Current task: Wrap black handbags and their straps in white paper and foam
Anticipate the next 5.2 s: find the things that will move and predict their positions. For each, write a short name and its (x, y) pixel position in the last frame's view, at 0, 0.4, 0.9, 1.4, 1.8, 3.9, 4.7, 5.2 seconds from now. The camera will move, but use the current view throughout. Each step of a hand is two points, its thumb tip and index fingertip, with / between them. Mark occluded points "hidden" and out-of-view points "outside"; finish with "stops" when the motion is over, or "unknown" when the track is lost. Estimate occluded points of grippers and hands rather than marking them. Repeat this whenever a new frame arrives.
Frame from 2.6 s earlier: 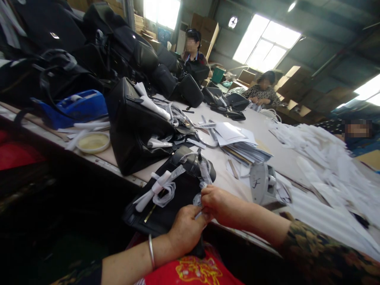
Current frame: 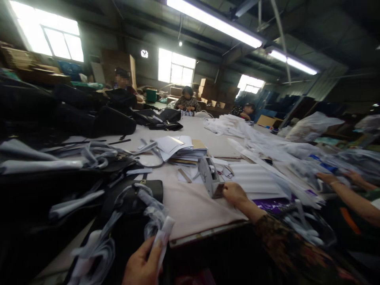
black flap handbag: (119, 234) (119, 234) (119, 234) (119, 234) (119, 234) (166, 198) (172, 226) (170, 229)
right hand: (221, 192)/(223, 196) (161, 243)/(169, 257) (161, 241)/(169, 253) (161, 247)/(167, 253) (159, 241)/(164, 243) unknown

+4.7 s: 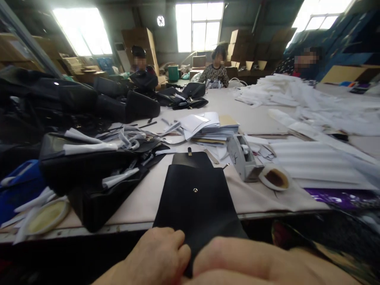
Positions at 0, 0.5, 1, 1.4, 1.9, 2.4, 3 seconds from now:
black flap handbag: (196, 206) (197, 207) (201, 206) (206, 208) (212, 210) (211, 213) (201, 211)
left hand: (194, 253)/(182, 256) (177, 175)/(172, 178) (171, 192)/(168, 182) (165, 188)/(166, 201) (167, 177)/(173, 194) (157, 209)/(173, 201) (153, 178)/(158, 184)

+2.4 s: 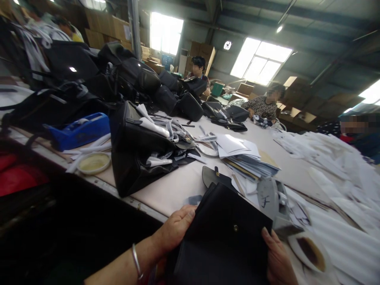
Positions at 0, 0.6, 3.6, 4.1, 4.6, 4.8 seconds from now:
black flap handbag: (226, 241) (215, 233) (212, 193) stops
left hand: (197, 210)/(206, 209) (200, 178)/(196, 185) (222, 212)/(239, 214) (228, 214)/(242, 213) (227, 212)/(242, 212) (229, 215)/(237, 212)
right hand: (261, 226)/(257, 217) (246, 214)/(241, 209) (264, 155)/(260, 151) (242, 148)/(238, 145) (241, 151)/(239, 152) (226, 154)/(224, 154)

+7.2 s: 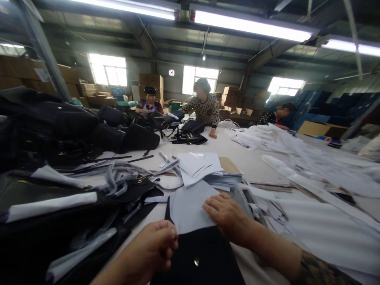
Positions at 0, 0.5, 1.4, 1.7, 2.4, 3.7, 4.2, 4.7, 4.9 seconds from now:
black flap handbag: (196, 249) (196, 249) (196, 249) (196, 249) (196, 249) (196, 249) (196, 282) (191, 276) outside
white paper sheet: (193, 207) (200, 273) outside outside outside outside (208, 280) (204, 284) outside
left hand: (179, 236)/(174, 239) (177, 266)/(169, 254) outside (130, 277)/(123, 270) (172, 248)/(172, 225) outside/(219, 276) outside/(214, 261) stops
right hand: (213, 223)/(201, 213) outside (203, 252)/(190, 242) (230, 259)/(235, 262) (234, 252)/(243, 270) outside/(193, 251) (210, 226)/(210, 223) unknown

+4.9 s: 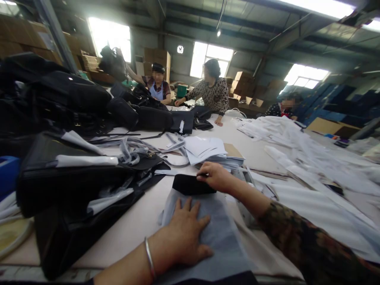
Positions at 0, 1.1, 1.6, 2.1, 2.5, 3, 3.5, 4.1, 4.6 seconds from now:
black flap handbag: (199, 230) hidden hidden (198, 231) (196, 233) (196, 226) (197, 242) stops
white paper sheet: (205, 234) hidden hidden (213, 240) (202, 240) (205, 236) (206, 241) stops
small white foam roll: hidden hidden hidden (356, 189) (183, 198) (184, 196) (190, 198) (200, 184) (187, 195)
right hand: (198, 181)/(198, 180) (256, 191)/(250, 183) unknown

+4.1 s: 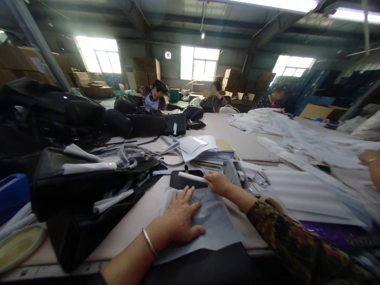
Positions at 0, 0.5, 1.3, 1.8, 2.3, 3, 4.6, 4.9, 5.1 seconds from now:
black flap handbag: (196, 230) (193, 230) (195, 227) (195, 227) (195, 224) (195, 222) (201, 243) (200, 244) (198, 245)
white paper sheet: (201, 223) (198, 223) (198, 223) (196, 218) (197, 216) (197, 218) (173, 244) stops
small white foam roll: (194, 177) (183, 189) (192, 192) (194, 184) (193, 188) (195, 191) hidden hidden hidden
left hand: (205, 234)/(203, 204) (205, 235)/(202, 205) (198, 214)/(194, 192) (197, 213)/(197, 187) (198, 215)/(195, 183) (197, 215)/(195, 194) outside/(203, 274) outside/(194, 268) outside/(191, 283)
right hand: (205, 182)/(204, 183) (195, 194)/(195, 198) (202, 191)/(198, 191) (205, 185)/(205, 185) (201, 191)/(200, 190) (202, 188)/(200, 191) (198, 210)/(195, 212) (197, 211)/(196, 213) (195, 213)/(195, 216)

